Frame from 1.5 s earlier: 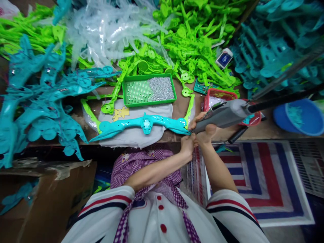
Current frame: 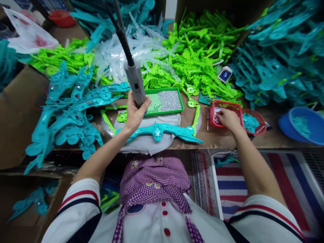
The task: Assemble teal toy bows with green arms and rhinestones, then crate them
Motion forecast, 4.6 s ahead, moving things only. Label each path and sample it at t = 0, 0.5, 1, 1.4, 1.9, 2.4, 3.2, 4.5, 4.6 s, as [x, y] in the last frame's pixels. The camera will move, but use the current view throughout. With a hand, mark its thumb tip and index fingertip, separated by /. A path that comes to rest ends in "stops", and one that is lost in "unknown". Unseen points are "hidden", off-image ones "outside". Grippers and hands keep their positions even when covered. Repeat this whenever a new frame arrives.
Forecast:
teal toy bow with green arms: [158, 131] [158, 131] [155, 132] [156, 132] [157, 132] [157, 136] [147, 141] [150, 141] [152, 140]
grey electric screwdriver: [136, 84] [127, 88] [128, 86] [131, 83] [126, 50] stops
left hand: [150, 100]/[143, 93] [143, 107]/[137, 98] [143, 103]/[135, 92] [144, 102]/[136, 89] [144, 114]/[131, 94] [145, 137]/[146, 130] [83, 140]/[90, 132] unknown
right hand: [216, 115]/[216, 116] [219, 112]/[222, 114] [178, 123]/[179, 128] [178, 124]/[180, 130] [174, 128]/[176, 131] [165, 134]/[166, 128] [153, 143]/[153, 139] [115, 148]/[118, 153] [114, 149]/[116, 155]

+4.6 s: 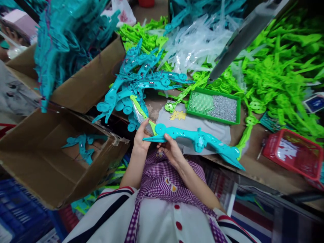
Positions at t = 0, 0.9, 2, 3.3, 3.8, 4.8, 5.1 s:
teal toy bow with green arms: [200, 140] [208, 135] [208, 131] [204, 138] stops
small hammer with black handle: [301, 199] [301, 199] [301, 199] hidden [244, 176] [254, 177] [294, 206]
left hand: [148, 119]/[149, 120] [161, 124]/[151, 118] [238, 180]/[239, 174] [196, 143]/[211, 139] [198, 144]/[214, 141] [198, 145]/[211, 144] [198, 145]/[210, 144]
right hand: [164, 134]/[159, 138] outside [310, 169]/[304, 169] unknown

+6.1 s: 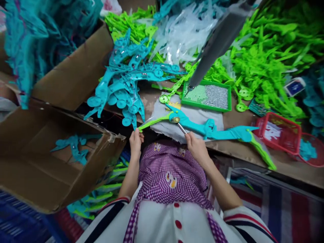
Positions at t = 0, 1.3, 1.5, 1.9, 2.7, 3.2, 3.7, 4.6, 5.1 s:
teal toy bow with green arms: [210, 130] [208, 131] [208, 131] [210, 129] [214, 134] [216, 127] [215, 125] [215, 116] [213, 116]
small hammer with black handle: [185, 133] [180, 128] [168, 133] [238, 84] [232, 88] stops
left hand: [138, 129]/[141, 134] [143, 125]/[145, 131] [143, 125]/[145, 131] [146, 128]/[142, 126] [132, 130]/[125, 133] [140, 105]/[130, 100] [191, 123]/[190, 118] [212, 113]/[200, 116] [210, 114]/[196, 117]
right hand: [188, 136]/[187, 141] [177, 130]/[178, 134] [170, 133]/[172, 139] [237, 87]/[240, 87] [196, 135]/[186, 124] [194, 127]/[186, 124] outside/[308, 155] unknown

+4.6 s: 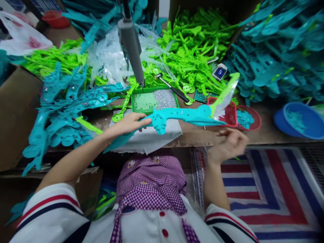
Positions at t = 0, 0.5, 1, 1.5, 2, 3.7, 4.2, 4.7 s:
teal toy bow with green arms: [159, 121] [156, 122] [154, 117] [161, 110] [174, 111] [273, 193] hidden hidden
left hand: [153, 121]/[149, 124] [150, 123]/[143, 128] [147, 115]/[142, 123] [154, 110]/[152, 117] [167, 111]/[163, 117] outside [183, 175]/[186, 171] [103, 153]/[103, 145]

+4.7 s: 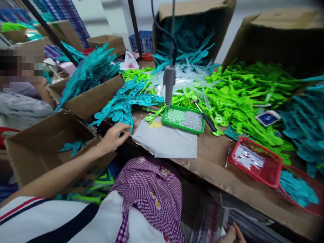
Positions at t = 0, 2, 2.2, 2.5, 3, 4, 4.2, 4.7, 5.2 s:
teal bow half-shell: hidden hidden [145, 77] [152, 67] [144, 52] [140, 50] [139, 37] [139, 60] outside
left hand: [130, 131]/[132, 127] [118, 156]/[121, 151] [116, 134]/[118, 131] [118, 109]/[119, 108] [135, 133]/[137, 130] [129, 131]/[131, 129] [129, 130]/[131, 128] [116, 116]/[119, 114] [114, 100]/[115, 98]

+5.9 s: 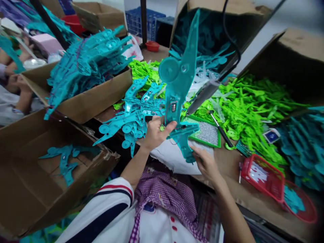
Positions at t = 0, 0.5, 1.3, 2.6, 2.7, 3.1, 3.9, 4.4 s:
teal bow half-shell: [181, 132] [181, 156] [194, 167] [206, 162] [208, 157] [212, 164] [197, 152] [198, 153]
left hand: [176, 124]/[172, 130] [177, 158]/[175, 158] [175, 158]/[176, 151] [166, 162]/[166, 155] [177, 177]/[180, 165] [176, 171]/[175, 168] [170, 159]/[169, 156] [164, 166]/[167, 162]
right hand: [195, 159]/[188, 151] [198, 179]/[193, 172] [194, 170]/[192, 173] [212, 163]/[207, 167] [214, 162]/[208, 164] [215, 171]/[209, 169] [193, 166]/[194, 160] [202, 149]/[199, 145]

